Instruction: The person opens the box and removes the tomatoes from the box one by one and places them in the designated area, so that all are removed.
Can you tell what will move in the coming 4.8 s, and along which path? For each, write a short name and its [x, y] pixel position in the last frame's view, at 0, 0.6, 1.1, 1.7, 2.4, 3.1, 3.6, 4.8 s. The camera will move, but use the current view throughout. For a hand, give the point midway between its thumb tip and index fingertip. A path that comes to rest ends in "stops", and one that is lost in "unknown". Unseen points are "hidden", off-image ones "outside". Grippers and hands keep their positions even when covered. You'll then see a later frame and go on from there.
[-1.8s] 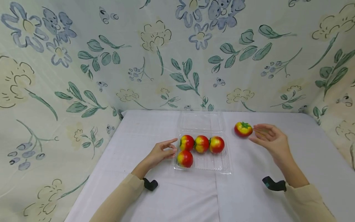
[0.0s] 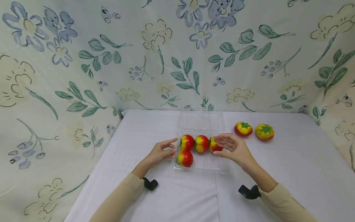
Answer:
right hand: [219, 145] [203, 152] [192, 156] [187, 157] [187, 158] [187, 158] [188, 157] [194, 152]

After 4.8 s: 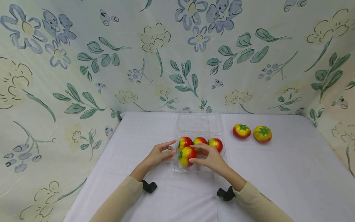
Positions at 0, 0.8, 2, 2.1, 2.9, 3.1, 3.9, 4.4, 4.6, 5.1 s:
red and yellow tomato: [187, 157] [195, 152] [209, 145] [210, 144] [219, 139] [222, 138] [231, 134] [237, 132] [240, 131] [246, 130]
right hand: [193, 154] [203, 148] [217, 142] [218, 141] [228, 137] [231, 136] [240, 132] [245, 131] [248, 130] [256, 129]

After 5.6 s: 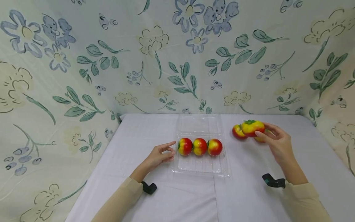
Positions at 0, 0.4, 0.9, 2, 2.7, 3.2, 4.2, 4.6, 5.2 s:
red and yellow tomato: [253, 128] [259, 128] [267, 126] [279, 127] [286, 128] [287, 128] [285, 129] [285, 131] [285, 133]
right hand: [263, 128] [269, 127] [277, 125] [291, 126] [297, 128] [298, 128] [294, 130] [294, 131] [294, 133]

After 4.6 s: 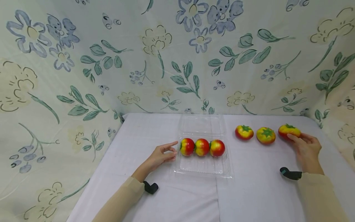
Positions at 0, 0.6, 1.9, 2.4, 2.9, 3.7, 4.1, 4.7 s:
right hand: [299, 133] [299, 135] [301, 138] [301, 139] [300, 139] [303, 134] [296, 131] [276, 131]

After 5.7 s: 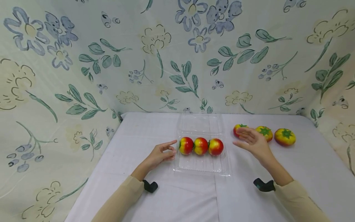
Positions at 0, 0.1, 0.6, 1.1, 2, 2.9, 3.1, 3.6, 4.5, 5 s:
right hand: [239, 135] [237, 136] [226, 141] [221, 143] [219, 145] [219, 146] [218, 147] [219, 147] [221, 144] [223, 142]

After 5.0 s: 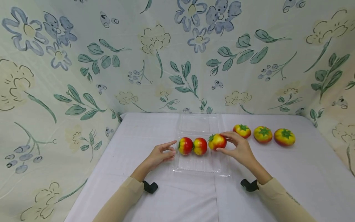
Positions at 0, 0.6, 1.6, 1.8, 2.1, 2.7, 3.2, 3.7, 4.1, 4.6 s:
red and yellow tomato: [217, 142] [220, 140] [231, 138] [232, 139] [235, 140] [239, 142] [241, 144] [241, 147] [242, 149] [243, 150]
right hand: [222, 142] [227, 139] [239, 138] [241, 138] [243, 138] [248, 141] [250, 143] [250, 146] [251, 147] [251, 148]

